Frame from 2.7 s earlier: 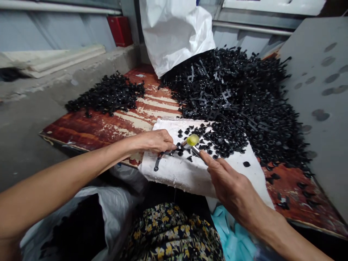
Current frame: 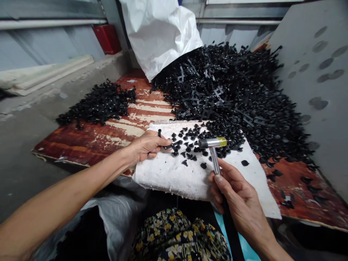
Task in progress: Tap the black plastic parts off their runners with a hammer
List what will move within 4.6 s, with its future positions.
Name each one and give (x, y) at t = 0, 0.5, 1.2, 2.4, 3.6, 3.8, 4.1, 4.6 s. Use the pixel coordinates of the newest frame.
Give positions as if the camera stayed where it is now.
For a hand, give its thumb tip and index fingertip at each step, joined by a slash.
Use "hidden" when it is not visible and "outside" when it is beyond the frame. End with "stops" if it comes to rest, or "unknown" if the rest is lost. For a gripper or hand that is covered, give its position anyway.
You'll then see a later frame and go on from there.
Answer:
small hammer with yellow and black tips: (220, 183) (220, 183) (214, 177) (203, 150) (238, 178) (238, 178) (238, 178) (212, 153)
black plastic branched part: (164, 144) (165, 144) (166, 143) (166, 144) (168, 151) (168, 152) (167, 152) (165, 151)
right hand: (214, 172)/(212, 160) (214, 173)/(212, 160) (212, 172)/(206, 157) (213, 166)/(196, 141) (236, 166)/(229, 153) (235, 166)/(229, 154) (236, 167)/(228, 154) (213, 158)/(202, 136)

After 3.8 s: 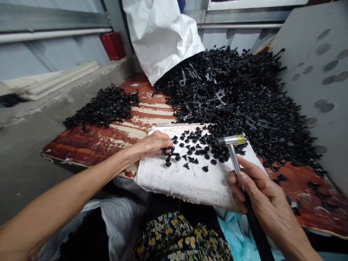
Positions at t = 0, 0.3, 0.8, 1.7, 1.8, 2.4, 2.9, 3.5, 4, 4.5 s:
small hammer with yellow and black tips: (241, 183) (241, 182) (214, 156) (196, 147) (205, 149) (207, 170) (205, 174) (219, 177) stops
black plastic branched part: (170, 154) (168, 155) (166, 153) (166, 154) (166, 153) (179, 160) (167, 155) (162, 147) stops
left hand: (175, 144)/(170, 149) (175, 145)/(167, 150) (171, 146)/(165, 149) (170, 146)/(165, 149) (170, 146)/(165, 149) (172, 142)/(167, 145) (173, 148)/(169, 159) (176, 143)/(166, 145) stops
right hand: (238, 170)/(231, 157) (238, 171)/(231, 157) (214, 161)/(204, 139) (207, 159)/(190, 138) (206, 160)/(190, 138) (193, 150)/(191, 143) (195, 154)/(192, 147) (210, 160)/(207, 155) stops

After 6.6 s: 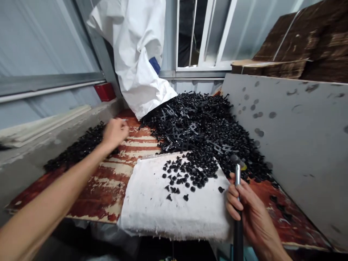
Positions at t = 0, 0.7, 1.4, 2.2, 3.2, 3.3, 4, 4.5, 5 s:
small hammer with yellow and black tips: (238, 202) (244, 196) (255, 227) outside (220, 249) (222, 247) (221, 243) (221, 245) (217, 245)
black plastic branched part: hidden hidden (165, 176) (170, 227) (164, 193) (161, 190) (173, 194) (166, 200) (164, 205)
right hand: (236, 184)/(232, 177) (243, 184)/(234, 180) (244, 205)/(245, 201) (212, 250)/(208, 247) (211, 233)/(209, 231) (212, 231)/(211, 232) (213, 228)/(211, 228) (212, 230)/(210, 229) (208, 231)/(207, 231)

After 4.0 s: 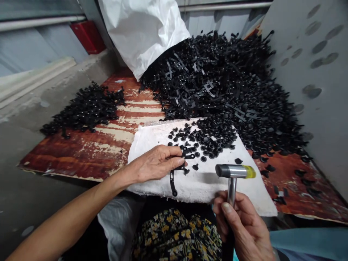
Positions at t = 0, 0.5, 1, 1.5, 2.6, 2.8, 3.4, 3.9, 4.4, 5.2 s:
small hammer with yellow and black tips: (230, 212) (229, 213) (226, 214) (212, 212) (202, 198) (204, 194) (214, 200) (223, 204) stops
black plastic branched part: (178, 164) (171, 169) (168, 174) (171, 179) (158, 174) (155, 174) (153, 174) (156, 176) stops
left hand: (185, 160)/(175, 169) (181, 168)/(175, 175) (173, 172)/(166, 183) (173, 176)/(170, 188) (163, 165)/(156, 180) (164, 165)/(155, 181) (164, 166)/(154, 179) (164, 165)/(156, 180) (168, 164)/(158, 179) (168, 163)/(158, 182)
right hand: (223, 198)/(218, 195) (222, 200)/(217, 196) (218, 201)/(214, 198) (204, 203)/(197, 198) (194, 183)/(187, 176) (198, 180)/(191, 174) (208, 186)/(200, 182) (218, 186)/(213, 184) stops

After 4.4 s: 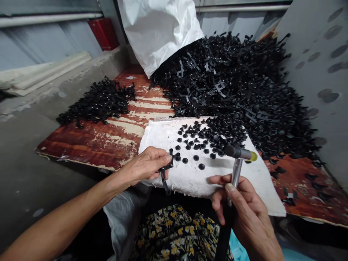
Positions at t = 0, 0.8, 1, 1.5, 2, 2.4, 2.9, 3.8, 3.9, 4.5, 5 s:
small hammer with yellow and black tips: (231, 199) (231, 197) (231, 197) (231, 197) (231, 197) (231, 197) (228, 185) (219, 173) (199, 168) (200, 170) (205, 177)
black plastic branched part: (166, 167) (167, 167) (167, 167) (166, 168) (166, 168) (166, 168) (165, 167) (167, 169) (167, 168) (179, 186) (173, 178)
left hand: (179, 156)/(168, 171) (179, 156)/(167, 174) (177, 155)/(167, 173) (178, 156)/(168, 174) (174, 157)/(167, 174) (174, 157)/(167, 174) (172, 158)/(164, 169) (172, 160)/(165, 171) (172, 160)/(165, 171) (185, 186)/(176, 200) (185, 178)/(176, 168)
right hand: (227, 181)/(222, 180) (228, 180)/(222, 179) (227, 180)/(222, 180) (227, 181)/(222, 180) (226, 180)/(221, 180) (227, 181)/(221, 180) (224, 185)/(215, 164) (216, 183)/(203, 153) (213, 186)/(198, 157) (191, 175)/(185, 162) (192, 167)/(189, 161)

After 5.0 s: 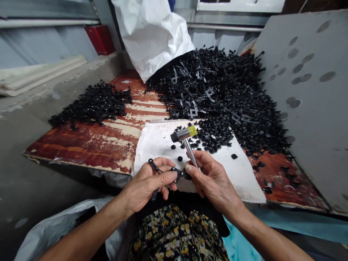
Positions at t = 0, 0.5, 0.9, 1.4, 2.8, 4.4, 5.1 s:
small hammer with yellow and black tips: (198, 171) (221, 182) (221, 186) (220, 185) (205, 168) (236, 176) (234, 180)
black plastic branched part: (170, 174) (166, 158) (166, 157) (167, 157) (168, 158) (172, 175) (187, 181)
left hand: (180, 172)/(172, 166) (174, 155)/(164, 156) (172, 154)/(164, 155) (172, 154)/(165, 155) (174, 154)/(166, 159) (181, 160)/(172, 163) (195, 168)/(186, 174)
right hand: (186, 162)/(184, 158) (214, 167)/(210, 163) (215, 171)/(212, 168) (214, 172)/(210, 168) (212, 180)/(196, 156) (231, 174)/(226, 153) (230, 173)/(225, 155)

